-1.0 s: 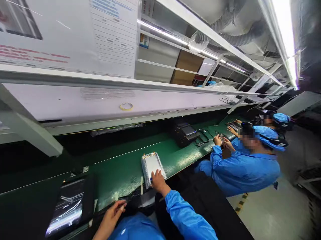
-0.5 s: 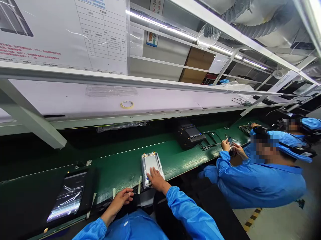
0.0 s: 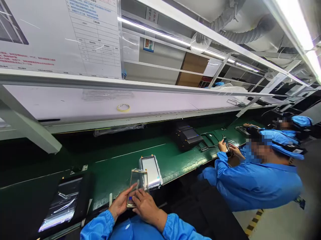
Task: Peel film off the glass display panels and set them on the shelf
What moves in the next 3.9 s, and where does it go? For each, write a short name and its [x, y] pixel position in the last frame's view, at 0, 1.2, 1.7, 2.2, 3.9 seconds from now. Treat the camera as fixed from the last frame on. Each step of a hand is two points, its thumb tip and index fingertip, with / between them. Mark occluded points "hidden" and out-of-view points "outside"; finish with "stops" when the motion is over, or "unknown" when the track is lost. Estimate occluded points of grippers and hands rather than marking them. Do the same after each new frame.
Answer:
clear glass panel with black border: [137, 188] [138, 215] [134, 218] [130, 222] [105, 234]
clear protective film: hidden [139, 205] [176, 166] hidden hidden
left hand: [134, 185]/[138, 183] [123, 220]/[133, 208] unknown
right hand: [132, 211]/[132, 197] [128, 202]/[128, 201] [187, 165]/[185, 163] [149, 190]/[151, 190] [127, 211]/[129, 216]

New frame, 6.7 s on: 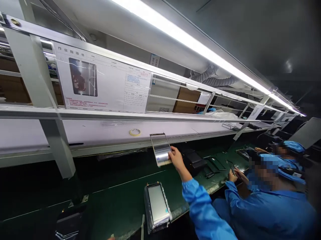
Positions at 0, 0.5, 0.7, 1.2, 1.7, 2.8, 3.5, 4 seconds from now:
clear glass panel with black border: [161, 149] [156, 132] stops
clear glass panel with black border: [157, 202] [157, 202] [157, 202] [157, 202] [157, 200] [147, 220] [149, 238] outside
clear protective film: hidden hidden hidden hidden hidden hidden [144, 230] [175, 173]
right hand: [168, 152]/[169, 148] [164, 132]/[165, 130] [167, 139]/[166, 136] [162, 219]/[152, 209] [160, 218]/[150, 210] outside [152, 239]/outside [185, 181]/[184, 179]

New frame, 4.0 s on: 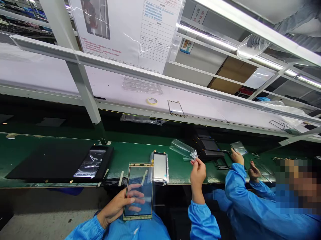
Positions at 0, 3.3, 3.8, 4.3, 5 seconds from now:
clear glass panel with black border: [139, 191] [178, 124] [179, 108] [168, 102] [168, 102]
right hand: [192, 161]/[192, 159] [184, 128]/[187, 124] [186, 106]/[188, 105] [91, 141]/[85, 136] [99, 126]/[97, 125]

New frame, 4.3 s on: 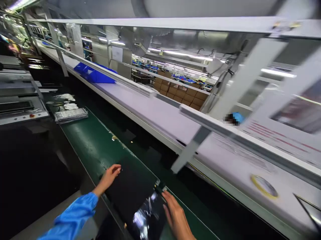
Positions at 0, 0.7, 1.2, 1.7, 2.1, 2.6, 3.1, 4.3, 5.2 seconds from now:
black display panel with silver back: hidden [132, 140] [132, 138] [117, 167] [107, 203] [99, 218] [78, 216] [85, 208] [94, 218]
black display panel with silver back: hidden [158, 157] [161, 155] [137, 166] [124, 195] [129, 203] [117, 205] [65, 236] [95, 239]
left hand: [121, 169]/[120, 168] [129, 137]/[125, 135] [129, 134]/[128, 134] [118, 150]/[121, 153] [109, 188]/[111, 188] [111, 186]/[109, 189] [88, 197]/[90, 198] [103, 186]/[100, 185] [107, 195]/[107, 198]
right hand: [164, 208]/[160, 195] [158, 163]/[156, 159] [160, 157]/[160, 153] [140, 167]/[140, 164] [127, 218]/[127, 199] [132, 222]/[133, 202] [123, 208]/[127, 204] [79, 232]/[80, 228] unknown

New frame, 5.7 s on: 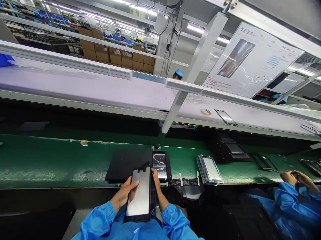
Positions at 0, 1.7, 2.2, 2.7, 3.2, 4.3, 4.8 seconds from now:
black display panel with silver back: [139, 193] hidden [144, 164] [143, 163] [144, 163] [143, 157] [143, 157]
black display panel with silver back: [34, 126] [34, 126] [34, 126] [34, 126] [34, 126] [49, 110] [69, 110]
right hand: [148, 172]/[146, 171] [155, 189]/[155, 190] [157, 183]/[155, 182] [148, 174]/[147, 169] [148, 176]/[148, 170] unknown

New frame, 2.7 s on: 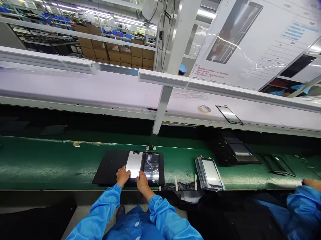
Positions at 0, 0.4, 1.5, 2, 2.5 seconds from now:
black display panel with silver back: [54, 130] [54, 130] [54, 124] [61, 123] [80, 203]
left hand: [128, 170]/[124, 167] [126, 172]/[125, 167] [71, 130]/[78, 128] [73, 133]/[80, 131] [109, 193]/[104, 207]

